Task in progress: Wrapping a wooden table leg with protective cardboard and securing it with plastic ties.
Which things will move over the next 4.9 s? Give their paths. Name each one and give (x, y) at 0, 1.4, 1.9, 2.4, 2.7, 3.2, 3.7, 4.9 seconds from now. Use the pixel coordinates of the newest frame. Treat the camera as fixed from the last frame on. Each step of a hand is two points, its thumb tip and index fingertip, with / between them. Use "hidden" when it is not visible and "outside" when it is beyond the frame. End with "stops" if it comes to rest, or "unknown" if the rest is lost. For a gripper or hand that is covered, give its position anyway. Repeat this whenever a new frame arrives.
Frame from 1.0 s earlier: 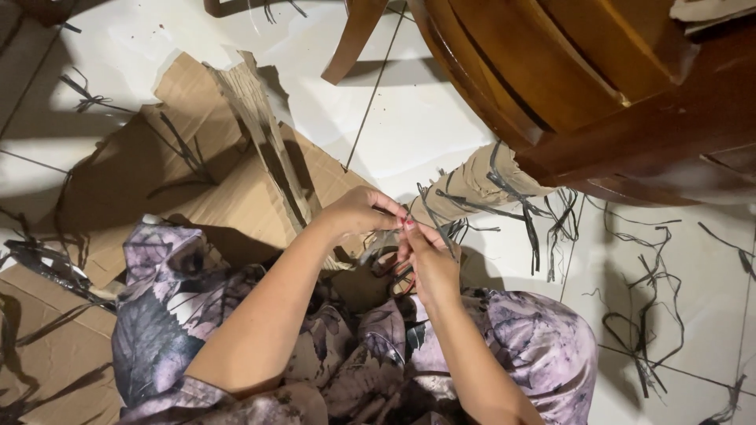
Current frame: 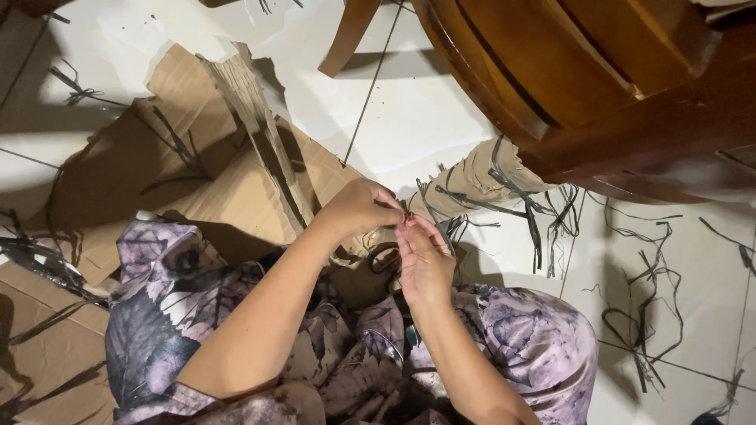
black plastic tie string: (405, 217) (406, 220) (406, 220) (411, 223) (412, 222) (413, 226) (435, 222) (428, 233)
left hand: (408, 221)/(396, 212) (404, 224)/(392, 219) (404, 227)/(392, 220) (401, 226)/(406, 218) (399, 224)/(399, 219) (405, 204)/(393, 203) (383, 218)/(383, 215) (384, 247)/(386, 235)
right hand: (411, 223)/(416, 217) (415, 225)/(426, 232) (413, 224)/(427, 229) (419, 226)/(431, 231) (418, 227)/(429, 231) (420, 242)/(432, 250) (486, 239)/(483, 229) (481, 218)/(481, 210)

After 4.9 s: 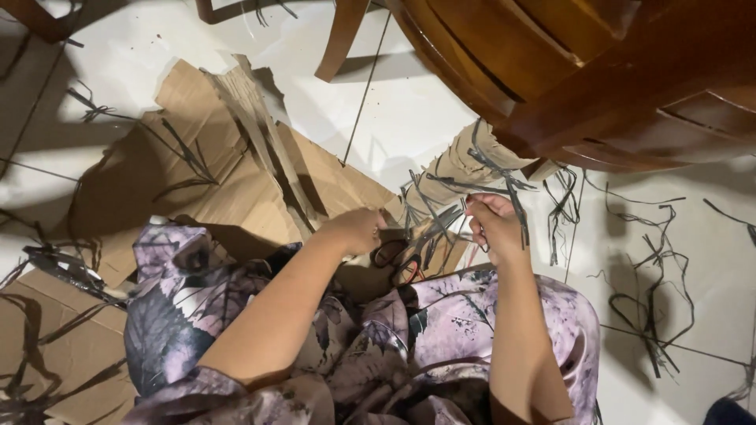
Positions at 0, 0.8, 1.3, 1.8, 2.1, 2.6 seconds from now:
black plastic tie string: (423, 224) (400, 212) (398, 224) (399, 238) stops
left hand: (380, 240)/(382, 229) (369, 201)/(384, 171) (360, 208)/(360, 206) (389, 238)/(386, 229) (397, 232)/(394, 224) (402, 236)/(396, 226)
right hand: (473, 206)/(473, 199) (440, 205)/(436, 204) (435, 223)/(438, 224) (410, 249)/(405, 241) (399, 255)/(389, 250) (389, 251)/(386, 250)

